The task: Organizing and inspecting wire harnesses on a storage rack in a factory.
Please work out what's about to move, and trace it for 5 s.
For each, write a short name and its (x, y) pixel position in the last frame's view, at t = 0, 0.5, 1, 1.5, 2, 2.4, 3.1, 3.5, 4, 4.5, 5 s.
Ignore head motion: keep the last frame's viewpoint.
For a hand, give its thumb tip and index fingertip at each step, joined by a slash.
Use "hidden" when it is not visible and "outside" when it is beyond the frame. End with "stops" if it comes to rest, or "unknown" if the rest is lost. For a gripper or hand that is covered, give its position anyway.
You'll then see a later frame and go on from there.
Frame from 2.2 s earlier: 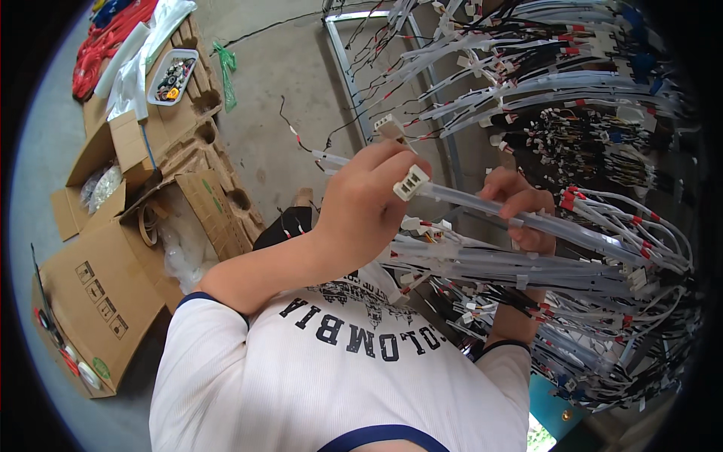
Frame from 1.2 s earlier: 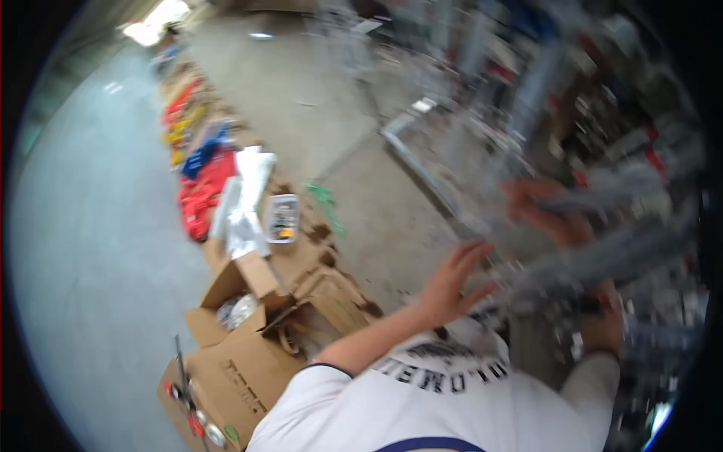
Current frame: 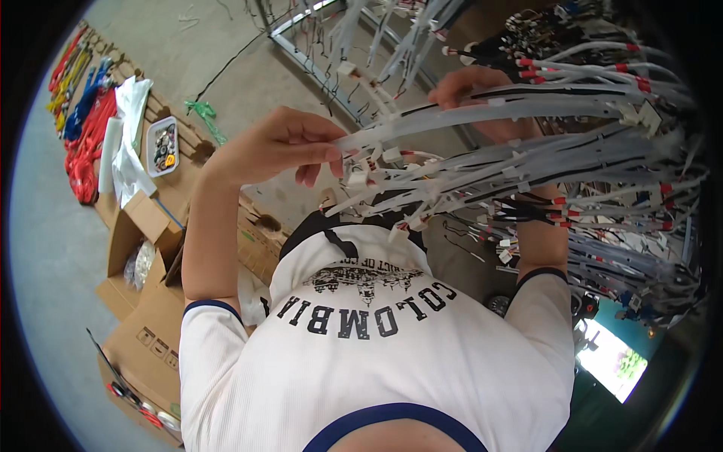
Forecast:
bunch of clear-sleeved wire harnesses: (474, 111) (461, 90) (425, 117) (394, 128) (429, 120) (425, 130) (433, 129) (433, 130) (466, 101) (460, 82) (456, 98)
left hand: (339, 154)/(351, 151) (262, 173)/(270, 134) (309, 168)/(319, 151) (280, 179)/(305, 166) (324, 166)/(337, 155) (321, 110)/(318, 84) (299, 104)/(271, 71) (374, 153)/(377, 170) (369, 119)/(372, 124) (409, 192)/(410, 174) (343, 180)/(353, 166)
right hand: (473, 109)/(444, 92) (476, 99)/(445, 80) (500, 117)/(478, 95) (509, 113)/(494, 102) (506, 126)/(492, 109) (513, 150)/(502, 127) (514, 145)/(501, 122) (516, 149)/(504, 128) (500, 109)/(484, 108) (500, 77)/(477, 56) (506, 101)/(482, 87)

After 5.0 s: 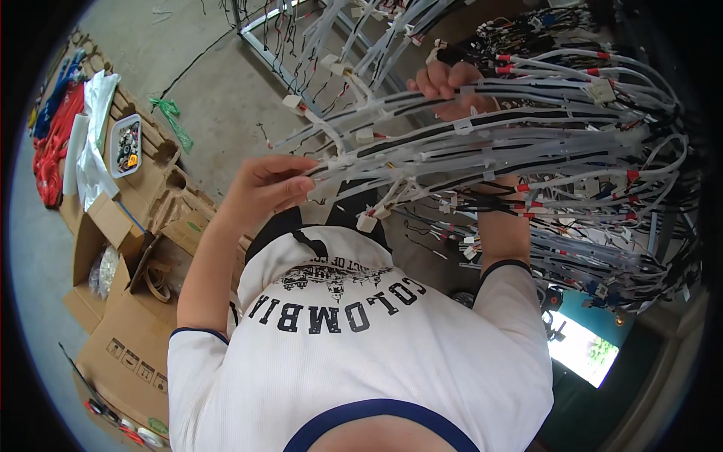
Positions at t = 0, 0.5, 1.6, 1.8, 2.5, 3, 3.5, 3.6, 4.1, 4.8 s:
bunch of clear-sleeved wire harnesses: (424, 98) (403, 125) (413, 126) (414, 122) (428, 129) (422, 111) (421, 100) (420, 99) (419, 104) (401, 122)
left hand: (308, 181)/(317, 166) (280, 183)/(306, 168) (333, 159)/(338, 155) (334, 156)/(339, 149) (329, 147)/(331, 123) (299, 106)/(298, 111) (351, 195)/(355, 174) (339, 200)/(342, 182) (260, 222)/(275, 186) (265, 177)/(285, 173)
right hand: (475, 102)/(451, 88) (502, 133)/(479, 114) (500, 135)/(484, 121) (498, 134)/(483, 119) (492, 147)/(486, 128) (489, 124)/(471, 102) (471, 99)/(452, 86) (470, 98)/(453, 84) (473, 106)/(458, 91) (516, 129)/(492, 104)

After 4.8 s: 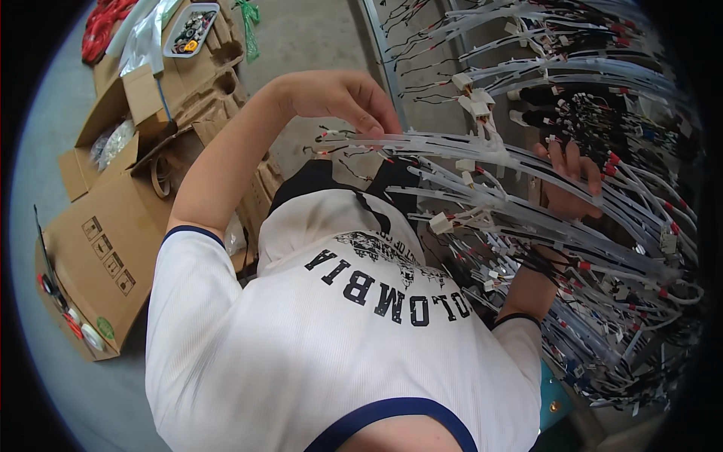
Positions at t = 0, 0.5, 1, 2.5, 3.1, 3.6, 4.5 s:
bunch of clear-sleeved wire harnesses: (520, 160) (527, 174) (526, 183) (566, 159) (581, 164) (616, 211) hidden
clear-sleeved wire harness with white connector: hidden hidden hidden hidden hidden (539, 210) (523, 160)
left hand: (381, 135)/(395, 141) (477, 98)/(466, 114) (474, 85)/(480, 96) (480, 134)/(518, 119) (468, 133)/(503, 123) (428, 179)/(437, 163) (355, 145)/(387, 140)
right hand: (599, 223)/(595, 197) (592, 231)/(588, 201) (583, 236)/(584, 214) (587, 172)/(550, 136) (578, 180)/(535, 157) (570, 169)/(559, 146) (585, 187)/(560, 160)

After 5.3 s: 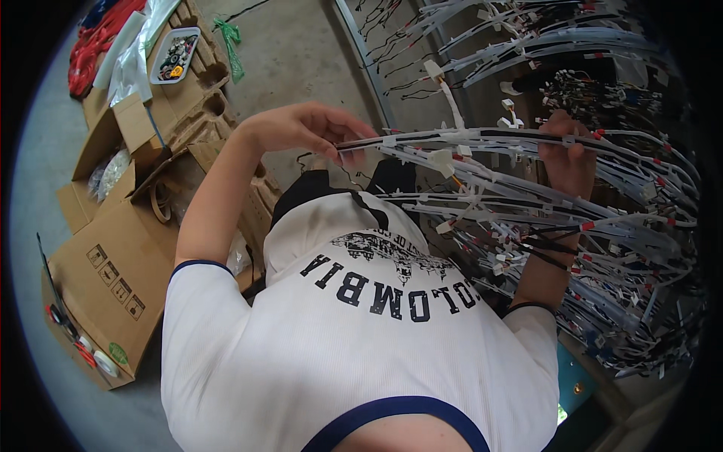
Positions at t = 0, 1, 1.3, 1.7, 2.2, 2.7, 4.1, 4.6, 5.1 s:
clear-sleeved wire harness with white connector: (503, 136) (516, 150) (524, 139) (509, 118) (531, 114) hidden hidden hidden hidden
clear-sleeved wire harness with white connector: hidden hidden hidden hidden hidden (541, 190) (524, 142) (534, 153) (535, 152)
left hand: (350, 154)/(379, 143) (415, 91)/(428, 67) (427, 125)/(460, 86) (354, 120)/(370, 104) (355, 88)/(359, 80) (455, 160)/(471, 159) (408, 128)/(419, 134) (454, 98)/(473, 71) (462, 79)/(482, 66)
right hand: (582, 154)/(552, 127) (579, 174)/(553, 144) (574, 168)/(551, 137) (577, 150)/(558, 122) (558, 129)/(547, 137) (572, 127)/(559, 99) (594, 165)/(563, 137) (589, 186)/(558, 159) (588, 187)/(557, 154)

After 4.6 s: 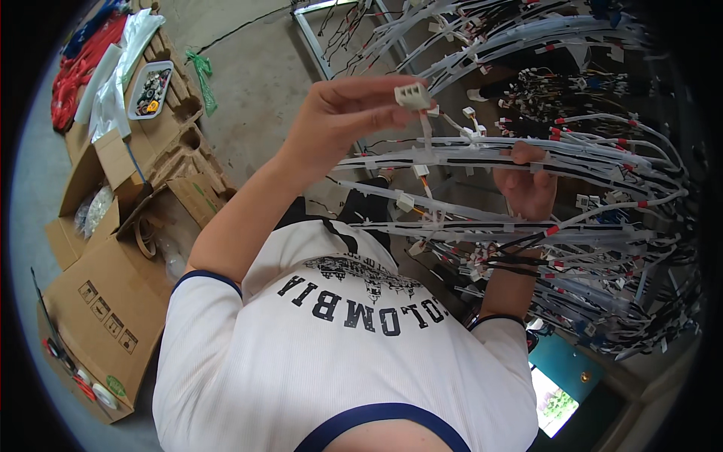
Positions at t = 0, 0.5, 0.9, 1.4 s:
clear-sleeved wire harness with white connector: (486, 155) (487, 153) (489, 149) (502, 113)
left hand: (398, 114)/(415, 85) (401, 95)/(423, 78) (392, 60)/(413, 81) (399, 95)/(403, 82)
right hand: (549, 177)/(515, 156) (549, 178)/(514, 151) (551, 173)/(514, 149) (528, 140)/(501, 106)

